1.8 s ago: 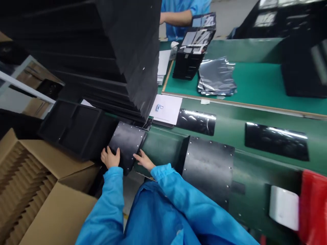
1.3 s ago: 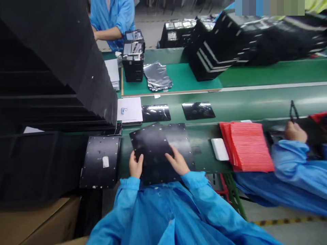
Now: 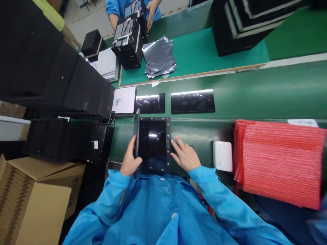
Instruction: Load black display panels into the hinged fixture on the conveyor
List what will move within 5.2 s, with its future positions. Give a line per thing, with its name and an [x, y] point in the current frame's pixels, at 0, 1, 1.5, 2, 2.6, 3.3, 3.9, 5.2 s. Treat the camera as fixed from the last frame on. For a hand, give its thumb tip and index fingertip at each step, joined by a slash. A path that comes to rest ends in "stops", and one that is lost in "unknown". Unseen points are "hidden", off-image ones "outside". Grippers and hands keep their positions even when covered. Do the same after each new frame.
glossy black display panel: [193, 101] [180, 105] [178, 125] [175, 151] [152, 144] [152, 144] [152, 143] [147, 141]
glossy black display panel: [153, 144] [49, 140] [43, 138] [51, 141] stops
black fixture cover plate: [137, 142] [123, 140] [123, 140] [123, 140] [123, 140] [123, 140] [123, 140] [133, 147]
left hand: [141, 157]/[137, 136] [52, 155]/[57, 154] [44, 140]/[37, 142] [67, 143]/[61, 144] [141, 168]/[137, 147] [142, 135]/[140, 126] [148, 170]/[153, 168] [130, 156]/[134, 148]
right hand: [170, 154]/[168, 143] [179, 103]/[173, 104] unknown

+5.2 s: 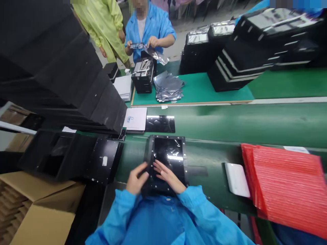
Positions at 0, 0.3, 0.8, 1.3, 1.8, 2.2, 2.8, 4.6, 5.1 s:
glossy black display panel: [169, 158] hidden hidden hidden hidden hidden hidden [111, 156] [57, 153]
black fixture cover plate: [149, 163] [169, 162] [172, 160] [172, 160] hidden hidden hidden hidden hidden
black fixture cover plate with white label: [103, 160] [103, 160] [107, 156] [139, 168] [170, 163] [148, 159] stops
left hand: [149, 174]/[150, 165] [185, 192]/[181, 172] [103, 151]/[95, 149] unknown
right hand: [161, 169]/[155, 162] [182, 158]/[177, 157] [153, 157]/[152, 152] [143, 165]/[147, 156] [191, 167]/[194, 158] [194, 168]/[190, 164] [197, 169]/[193, 165] [195, 129]/[190, 132] unknown

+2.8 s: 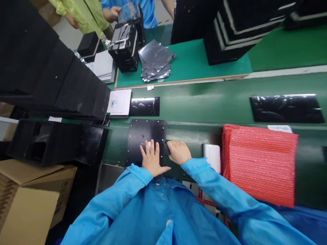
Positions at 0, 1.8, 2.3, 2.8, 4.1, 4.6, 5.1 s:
glossy black display panel: [145, 107] [145, 107] hidden hidden [147, 147] stops
glossy black display panel: hidden [84, 144] [40, 143] [37, 140] [42, 140] stops
left hand: [168, 166]/[158, 143] [75, 161]/[78, 159] [36, 152]/[37, 148] [49, 142]/[42, 140] [135, 147]/[132, 134] [138, 128]/[136, 122] [143, 174]/[150, 173]
right hand: [172, 151]/[169, 148] [173, 112]/[168, 115] unknown

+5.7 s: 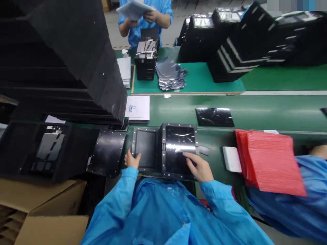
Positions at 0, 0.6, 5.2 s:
glossy black display panel: [180, 150] hidden [98, 189]
black fixture cover plate with white label: [146, 148] [181, 156] [139, 144]
left hand: [140, 155]/[131, 149] [200, 178]/[194, 159] [86, 221]/[84, 211]
right hand: [187, 158]/[181, 154] [196, 151]/[187, 152] unknown

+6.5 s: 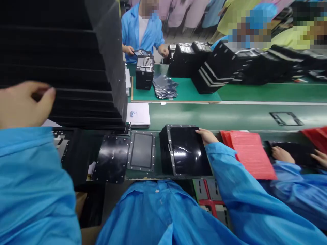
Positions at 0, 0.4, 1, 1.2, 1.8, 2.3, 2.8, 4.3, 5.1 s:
glossy black display panel: [189, 150] [184, 149] [176, 149] [176, 149] [179, 151] [181, 154] [184, 150] hidden hidden
black fixture cover plate with white label: [142, 151] [142, 151] [142, 151] [142, 151] [142, 151] [144, 149] [142, 150] [188, 151] [188, 151]
right hand: [192, 130]/[192, 130] [201, 158]/[198, 151] [196, 130]/[191, 124] [193, 128]/[190, 125] [190, 129]/[187, 125] [182, 134]/[175, 130] [197, 180]/[186, 167] [237, 148]/[228, 148] [139, 167]/[137, 162]

